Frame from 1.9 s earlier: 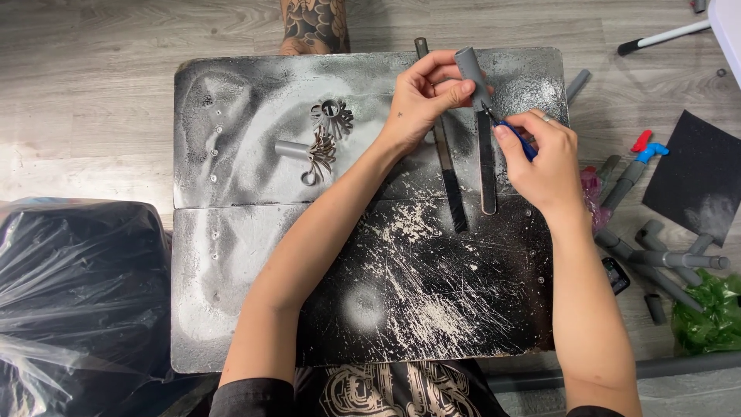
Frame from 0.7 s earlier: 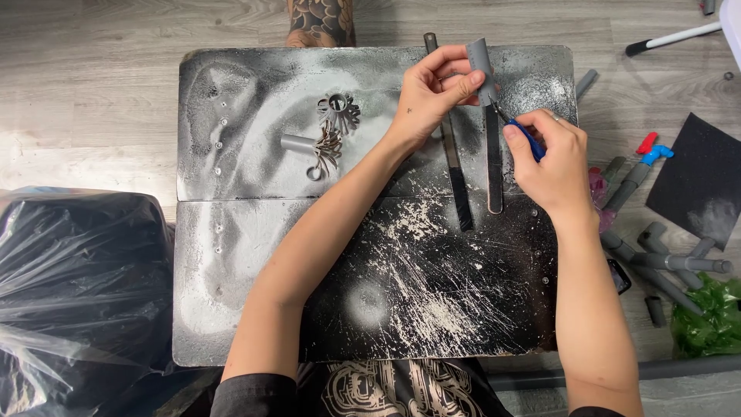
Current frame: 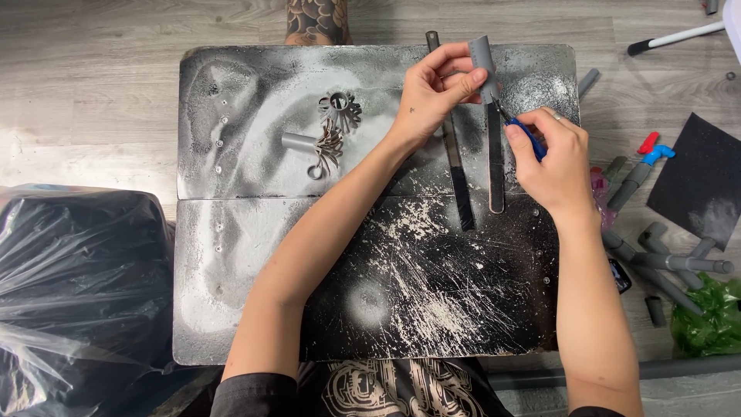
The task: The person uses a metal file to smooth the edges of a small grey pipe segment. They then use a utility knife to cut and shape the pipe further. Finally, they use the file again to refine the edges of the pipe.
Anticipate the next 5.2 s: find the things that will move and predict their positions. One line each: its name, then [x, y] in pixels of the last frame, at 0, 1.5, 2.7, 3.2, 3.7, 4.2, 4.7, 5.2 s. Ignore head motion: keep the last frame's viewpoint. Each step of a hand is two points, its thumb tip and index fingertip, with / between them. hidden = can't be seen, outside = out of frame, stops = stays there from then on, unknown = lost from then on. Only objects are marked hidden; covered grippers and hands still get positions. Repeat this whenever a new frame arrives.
left hand: [481, 78]/[480, 49] [482, 77]/[480, 47] [477, 67]/[483, 49] [481, 69]/[484, 34] stops
right hand: [513, 130]/[516, 127] [512, 130]/[514, 127] [513, 130]/[513, 133] [507, 133]/[504, 143] [509, 128]/[505, 126] [510, 131]/[504, 131] [511, 129]/[503, 130] [511, 128]/[506, 124]

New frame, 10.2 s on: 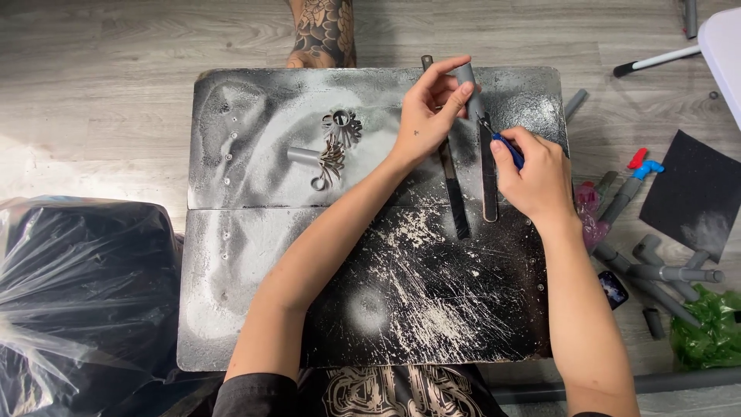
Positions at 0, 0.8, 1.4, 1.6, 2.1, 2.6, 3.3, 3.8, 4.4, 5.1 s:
short grey pipe segment: [470, 93] [461, 85] [465, 88] [466, 88] [468, 90] [465, 88] [485, 98] [469, 84] stops
blue-handled cutting pliers: [504, 144] [505, 142] [505, 145] [505, 145] [504, 144] [498, 142] [521, 131] [519, 132] stops
left hand: [473, 89]/[468, 59] [460, 81]/[457, 49] [465, 84]/[463, 51] [466, 86]/[463, 51] [468, 88]/[467, 57] [469, 88]/[462, 55] [490, 100]/[482, 87] [461, 87]/[464, 70] [464, 88]/[463, 71] [460, 77]/[459, 65]
right hand: [499, 147]/[503, 139] [500, 146]/[503, 137] [499, 147]/[502, 139] [497, 147]/[500, 141] [499, 146]/[499, 143] [496, 144]/[498, 146] [517, 128]/[522, 142] [514, 132]/[524, 134] [510, 135]/[522, 123] [507, 132]/[514, 127]

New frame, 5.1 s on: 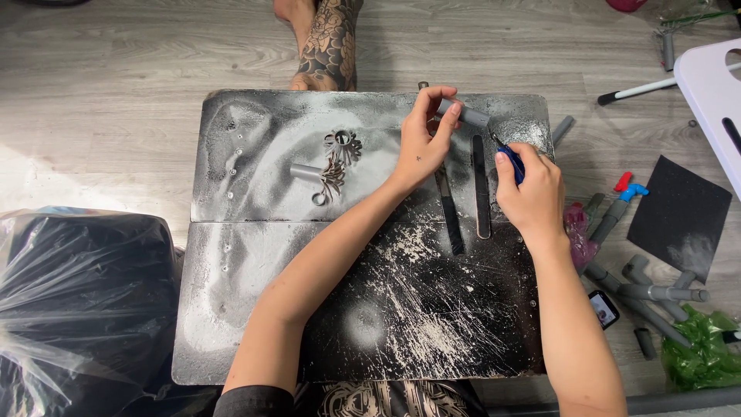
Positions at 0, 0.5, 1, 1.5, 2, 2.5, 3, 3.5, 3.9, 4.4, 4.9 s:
right hand: [499, 154]/[507, 149] [495, 156]/[497, 153] stops

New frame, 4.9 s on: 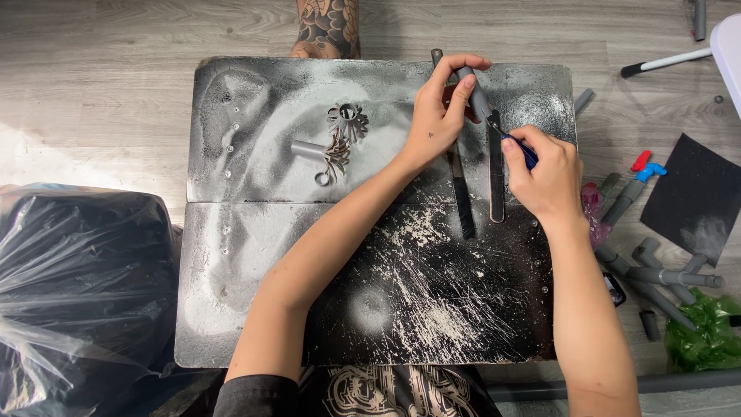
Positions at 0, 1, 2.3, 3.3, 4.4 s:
right hand: [511, 145]/[512, 135] [512, 143]/[514, 135] [510, 144]/[512, 139] [512, 144]/[520, 135] [506, 141]/[520, 151]

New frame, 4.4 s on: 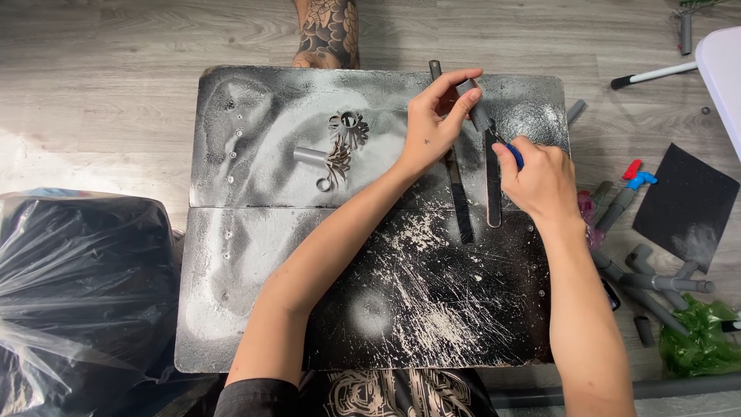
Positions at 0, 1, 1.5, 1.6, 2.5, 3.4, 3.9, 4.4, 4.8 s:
short grey pipe segment: [474, 105] [480, 107] [483, 112] [482, 111] [479, 111] [457, 93] [457, 95] [464, 100] [452, 97]
blue-handled cutting pliers: [509, 149] [516, 151] [517, 150] [517, 150] [515, 152] [519, 156] [510, 159] [512, 159] [519, 166]
left hand: [481, 96]/[480, 72] [481, 97]/[486, 74] [485, 101]/[493, 81] [484, 100]/[491, 80] [483, 100]/[488, 80] [452, 84]/[452, 68] [469, 98]/[452, 65] [473, 102]/[464, 65] [447, 89]/[460, 63]
right hand: [502, 148]/[516, 158] [506, 148]/[518, 150] [505, 148]/[516, 146] [505, 148]/[516, 146] [502, 150]/[513, 151] [478, 164]/[481, 167] [515, 151]/[517, 158] [501, 157]/[504, 146] [450, 279]/[433, 295]

